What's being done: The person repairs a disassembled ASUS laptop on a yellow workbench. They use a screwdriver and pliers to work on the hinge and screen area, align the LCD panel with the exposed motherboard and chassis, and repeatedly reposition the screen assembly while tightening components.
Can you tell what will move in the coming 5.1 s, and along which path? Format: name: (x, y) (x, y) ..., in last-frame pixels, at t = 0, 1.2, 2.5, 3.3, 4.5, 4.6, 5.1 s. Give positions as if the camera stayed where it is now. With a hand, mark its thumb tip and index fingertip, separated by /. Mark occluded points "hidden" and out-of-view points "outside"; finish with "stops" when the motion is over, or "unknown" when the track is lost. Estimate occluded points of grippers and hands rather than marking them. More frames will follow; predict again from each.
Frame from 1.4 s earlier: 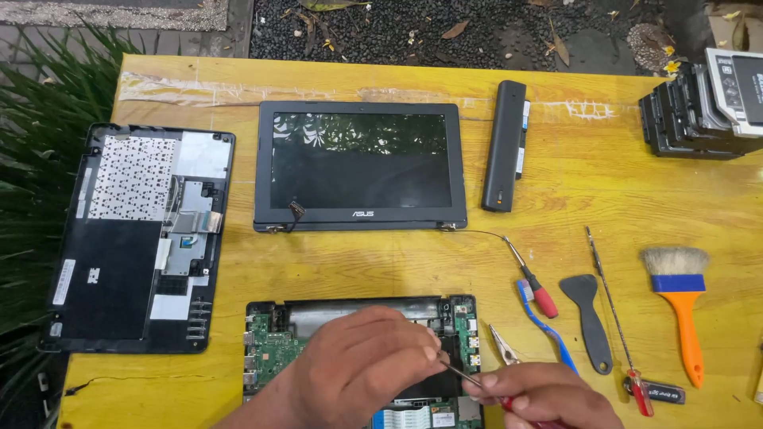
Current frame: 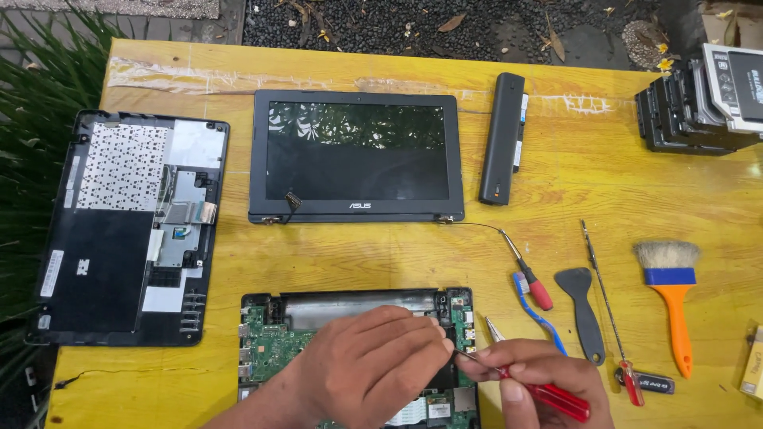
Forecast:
small red-handled screwdriver: (536, 390) (526, 357) (544, 357) (482, 313) (488, 291) (489, 285) (480, 278)
left hand: (437, 369)/(447, 348) (449, 378)/(447, 362) (436, 362)/(438, 339) (412, 287)/(409, 261) (415, 283)/(409, 265) (405, 285)/(421, 269) (408, 305)/(418, 309)
right hand: (507, 382)/(516, 373) (472, 356)/(475, 351) (487, 339)/(494, 338) (445, 304)/(445, 301) (451, 300)/(453, 292) (451, 301)/(455, 293) (446, 294)/(450, 294)

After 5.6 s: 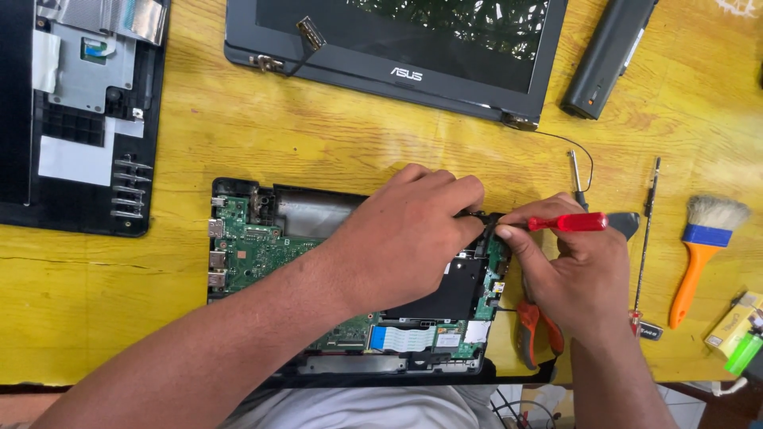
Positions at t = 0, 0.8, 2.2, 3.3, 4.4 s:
small red-handled screwdriver: (556, 223) (560, 239) (547, 255) (542, 217) (537, 228)
left hand: (457, 230)/(460, 239) (478, 234)/(463, 237) (461, 237)/(463, 240) (491, 223)/(496, 218) (496, 225)/(500, 221)
right hand: (498, 228)/(505, 223) (497, 230)/(505, 227) (497, 231)/(502, 229) (531, 222)/(536, 217) (510, 227)/(556, 235)

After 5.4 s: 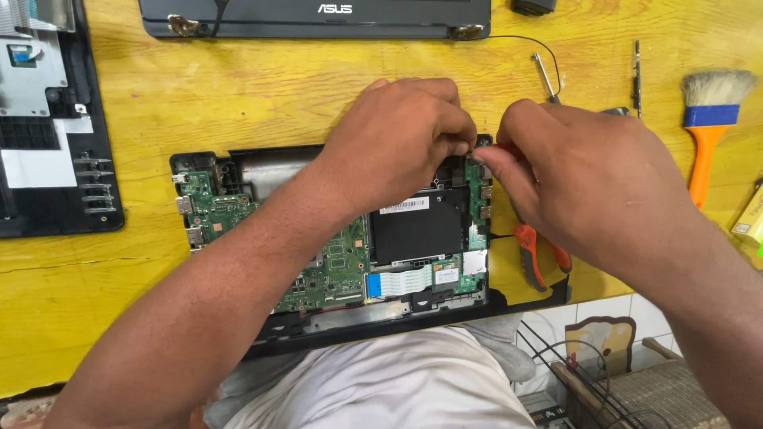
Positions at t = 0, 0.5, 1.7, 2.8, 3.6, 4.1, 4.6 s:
small red-handled screwdriver: hidden hidden hidden hidden hidden (578, 206) (492, 155)
left hand: (457, 143)/(466, 151) (463, 139)/(463, 143) (459, 138)/(465, 143) (455, 134)/(464, 145) (437, 143)/(453, 139) (465, 141)/(451, 156) (458, 157)/(461, 140)
right hand: (485, 156)/(534, 155) (473, 144)/(523, 137) (471, 145)/(524, 141) (477, 147)/(531, 147) (508, 152)/(552, 159) (554, 190)/(549, 180) (527, 176)/(509, 161)

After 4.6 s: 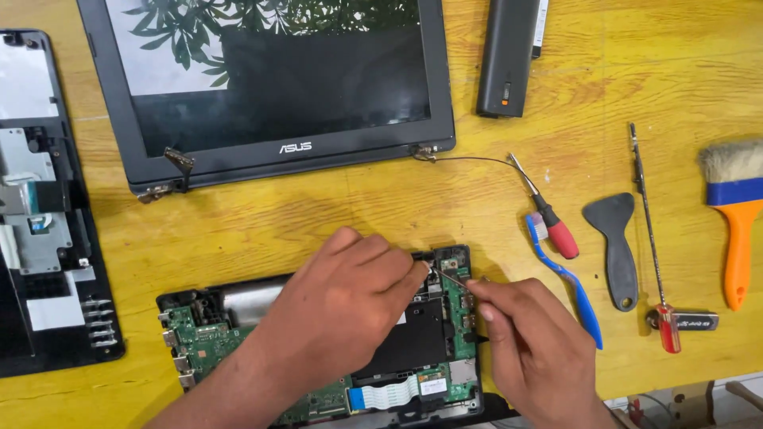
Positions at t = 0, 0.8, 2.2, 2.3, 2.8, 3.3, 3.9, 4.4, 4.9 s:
small red-handled screwdriver: (453, 280) (451, 274) hidden hidden hidden hidden hidden hidden (523, 325)
left hand: (413, 289)/(420, 266) (424, 279)/(427, 260) (422, 278)/(415, 278) (409, 284)/(418, 268) (416, 285)/(421, 267) (421, 281)/(413, 282) (405, 291)/(404, 303) (403, 281)/(411, 285) (420, 275)/(421, 274)
right hand: (489, 307)/(472, 285) (486, 299)/(467, 282) (467, 297)/(457, 304) (462, 297)/(444, 273) (461, 304)/(453, 274) (487, 312)/(449, 269) (468, 292)/(460, 305) (536, 309)/(486, 268) (510, 333)/(501, 299)

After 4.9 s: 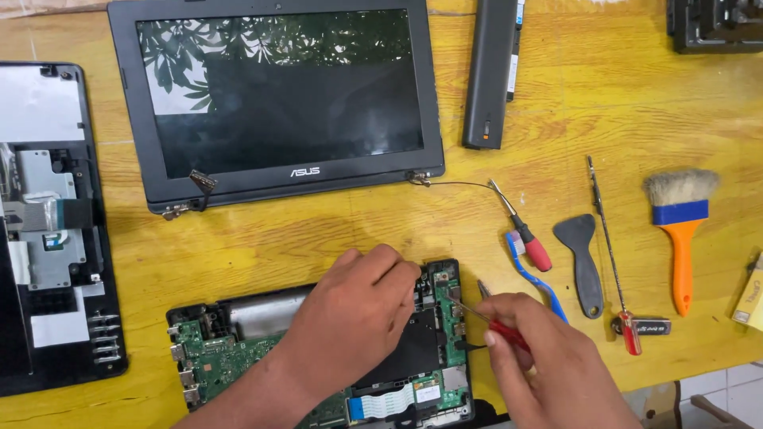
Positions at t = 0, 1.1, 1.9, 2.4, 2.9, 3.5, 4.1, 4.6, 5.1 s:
small red-handled screwdriver: (503, 331) (494, 339) (486, 341) (479, 342) (466, 328) (627, 383) (652, 303) (706, 319) (641, 265)
left hand: (412, 287)/(413, 287) (404, 273)/(416, 258) (401, 278)/(413, 263) (401, 276)/(411, 264) (402, 277)/(410, 266) (396, 266)/(415, 253) (201, 403)/(193, 370) (210, 421)/(186, 380) outside/(178, 388)
right hand: (492, 339)/(483, 309) (476, 334)/(461, 314) (467, 330)/(453, 310) (464, 332)/(450, 309) (440, 310)/(430, 292) (608, 363)/(596, 345) (650, 327)/(640, 301) (712, 319)/(704, 290) (643, 281)/(636, 264)

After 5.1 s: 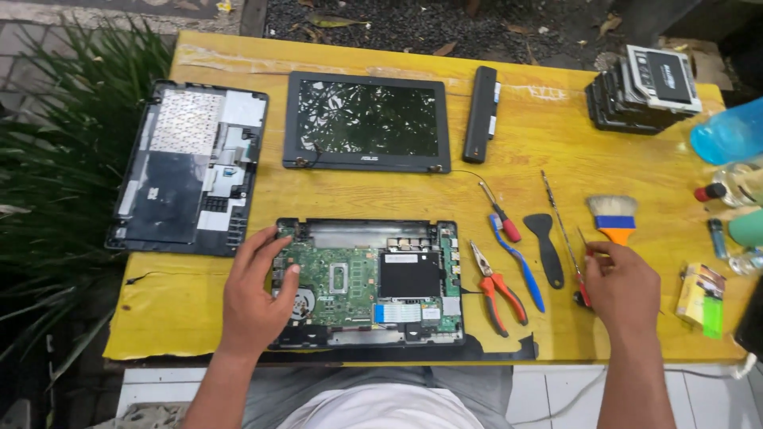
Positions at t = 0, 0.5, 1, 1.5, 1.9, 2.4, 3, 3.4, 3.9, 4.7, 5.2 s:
ASUS laptop screen assembly: (367, 122) (367, 122) (370, 125) (378, 135) (375, 153) (376, 156) (366, 154) (379, 157) (384, 177) (380, 181) (380, 185)
left hand: (293, 267)/(289, 239) (248, 192)/(255, 164) (282, 184)/(294, 165) (298, 174)/(305, 165) (302, 203)/(309, 197) (293, 177)/(283, 159) (275, 175)/(268, 146) (278, 183)/(272, 149) (280, 195)/(274, 162) (277, 189)/(279, 171) (279, 191)/(277, 171)
right hand: (592, 259)/(588, 251) (518, 223)/(512, 212) (441, 179)/(436, 164) (451, 191)/(446, 182) (464, 197)/(456, 191) (454, 167)/(461, 153) (447, 175)/(453, 160) (463, 182)/(462, 169) (475, 195)/(473, 182) (474, 232)/(472, 223) (461, 238)/(462, 238)

